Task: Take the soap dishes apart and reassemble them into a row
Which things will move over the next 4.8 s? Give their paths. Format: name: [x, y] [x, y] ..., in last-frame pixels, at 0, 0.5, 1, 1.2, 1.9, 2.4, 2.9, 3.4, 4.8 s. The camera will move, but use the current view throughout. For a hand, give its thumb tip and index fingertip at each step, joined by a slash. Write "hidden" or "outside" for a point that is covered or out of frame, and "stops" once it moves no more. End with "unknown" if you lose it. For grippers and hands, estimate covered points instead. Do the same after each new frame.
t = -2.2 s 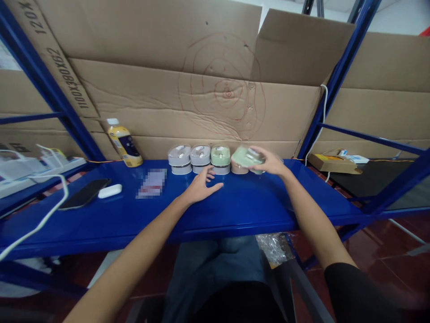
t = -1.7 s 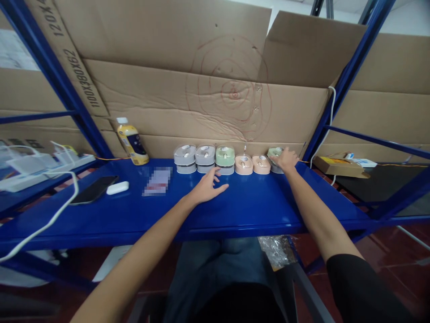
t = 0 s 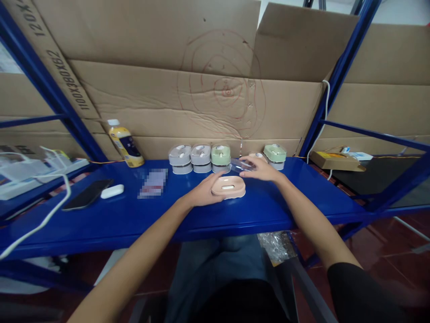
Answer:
pink soap dish: [228, 186] [218, 165] [227, 185] [228, 183] [227, 182] [226, 182] [226, 183] [252, 151] [259, 153]
clear soap dish lid: [243, 165] [246, 158] [235, 172] [230, 178] [228, 178] [228, 178] [228, 178] [253, 147] hidden
left hand: [226, 198]/[228, 174] [215, 173]/[218, 172] [229, 197]/[225, 172] [229, 197]/[218, 164] [230, 195]/[218, 162] [229, 196]/[219, 162] [229, 196]/[221, 166] [224, 183]/[217, 166] [222, 184]/[220, 174]
right hand: [239, 175]/[237, 161] [244, 164]/[245, 154] [237, 181]/[233, 163] [230, 193]/[224, 171] [227, 196]/[220, 173] [228, 197]/[218, 173] [231, 199]/[221, 172] [248, 160]/[255, 146] [222, 166]/[224, 150]

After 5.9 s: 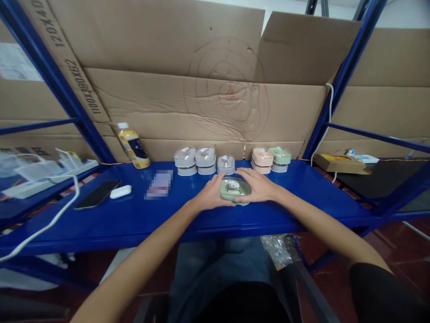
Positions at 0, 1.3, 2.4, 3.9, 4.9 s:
green soap dish: [235, 189] [232, 186] [242, 177] [244, 163] [244, 163]
grey soap dish: [226, 164] [226, 164] [226, 164] [233, 185] [231, 187]
clear soap dish lid: [234, 186] [249, 162] [242, 173] hidden hidden
left hand: [235, 206]/[229, 172] [229, 193]/[228, 183] [239, 187]/[240, 176] [230, 200]/[227, 171] [230, 200]/[224, 172]
right hand: [236, 204]/[233, 176] [245, 172]/[245, 155] [252, 169]/[250, 168] [235, 187]/[233, 169] [235, 190]/[232, 169]

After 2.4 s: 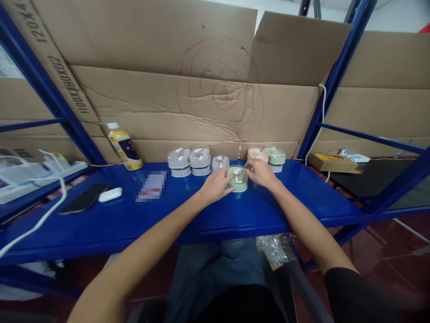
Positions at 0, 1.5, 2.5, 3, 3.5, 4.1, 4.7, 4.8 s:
green soap dish: [236, 178] [238, 164] stops
grey soap dish: [220, 163] [226, 187] [225, 188] [225, 187] [226, 188] [223, 169] [221, 165] [221, 165]
left hand: [234, 188]/[234, 177] [225, 201]/[222, 172] [225, 201]/[219, 173] [228, 201]/[218, 167] [225, 203]/[225, 176] [225, 177]/[223, 170] [212, 161]/[203, 149] [211, 160]/[204, 150]
right hand: [247, 169]/[245, 169] [230, 188]/[228, 170] [229, 190]/[226, 170] [227, 200]/[218, 178] [230, 198]/[221, 177] [236, 172]/[236, 167] [236, 173]/[237, 171] [236, 173]/[237, 171]

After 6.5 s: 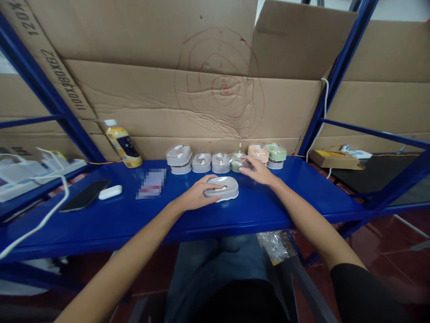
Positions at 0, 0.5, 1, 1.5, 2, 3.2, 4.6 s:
grey soap dish: [222, 187] [201, 163] [222, 187] [223, 184] [223, 184] [222, 186] [240, 153]
clear soap dish lid: [242, 162] [245, 156] [241, 163] [224, 180] [224, 180] [223, 182] hidden
left hand: [221, 197]/[224, 187] [199, 170]/[201, 170] [221, 200]/[221, 180] [227, 199]/[216, 167] [226, 198]/[217, 168] [223, 201]/[220, 176] [207, 171]/[206, 160]
right hand: [238, 171]/[238, 160] [245, 158]/[244, 157] [236, 172]/[236, 160] [224, 199]/[219, 173] [223, 200]/[216, 175] [225, 203]/[218, 174] [263, 145]/[256, 152]

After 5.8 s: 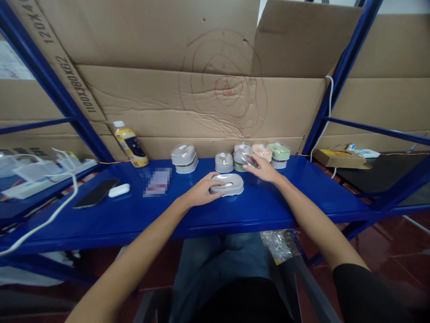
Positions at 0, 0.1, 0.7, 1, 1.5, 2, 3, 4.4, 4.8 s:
grey soap dish: [227, 184] [228, 183] [228, 183] [229, 185] [230, 184] [231, 186] [221, 188] [204, 162] [204, 162]
grey soap dish: [183, 154] [183, 154] [183, 154] [183, 154] [183, 154] [183, 154] [183, 154] [187, 147] [229, 184]
clear soap dish lid: [250, 161] [251, 159] [246, 161] [231, 177] [231, 180] [232, 181] [221, 183] hidden hidden
clear soap dish lid: hidden hidden hidden hidden hidden hidden hidden [187, 144] [230, 181]
left hand: [224, 194]/[227, 185] [224, 191]/[227, 185] [222, 186]/[225, 181] [227, 195]/[221, 170] [229, 198]/[223, 166] [231, 200]/[228, 170] [216, 201]/[216, 181] [196, 155]/[182, 143] [228, 202]/[227, 169]
right hand: [243, 167]/[243, 157] [244, 165]/[245, 156] [242, 167]/[243, 155] [232, 191]/[227, 167] [232, 196]/[222, 174] [233, 199]/[223, 175] [232, 193]/[227, 171] [232, 180]/[230, 172] [232, 199]/[225, 167]

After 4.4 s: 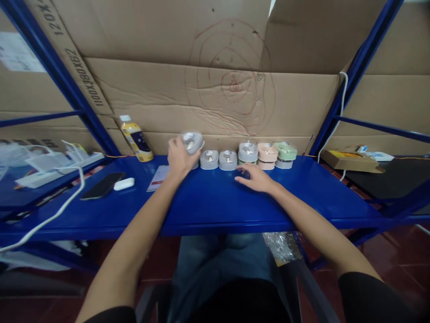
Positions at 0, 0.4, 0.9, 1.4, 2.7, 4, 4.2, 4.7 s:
grey soap dish: [191, 144] [232, 183] [231, 182] [213, 156] [214, 156] [229, 150] stops
grey soap dish: [193, 164] [193, 164] [193, 164] [193, 164] [193, 164] [189, 158] [186, 149] [230, 186]
clear soap dish lid: [191, 140] [234, 179] [251, 159] [252, 153] hidden hidden hidden hidden
white soap dish base: hidden [239, 198] [233, 190] [233, 190] hidden hidden hidden hidden
left hand: [200, 152]/[186, 139] [231, 201]/[231, 167] [227, 194]/[232, 182] [209, 166]/[211, 167] [218, 164]/[206, 150] [198, 163]/[192, 154] [194, 154]/[186, 144] [228, 199]/[237, 174]
right hand: [235, 179]/[234, 170] [235, 198]/[229, 165] [244, 168]/[245, 154] [250, 159]/[248, 152] [255, 153]/[246, 152] [256, 152]/[248, 158] [255, 153]/[249, 158] [235, 197]/[228, 170]

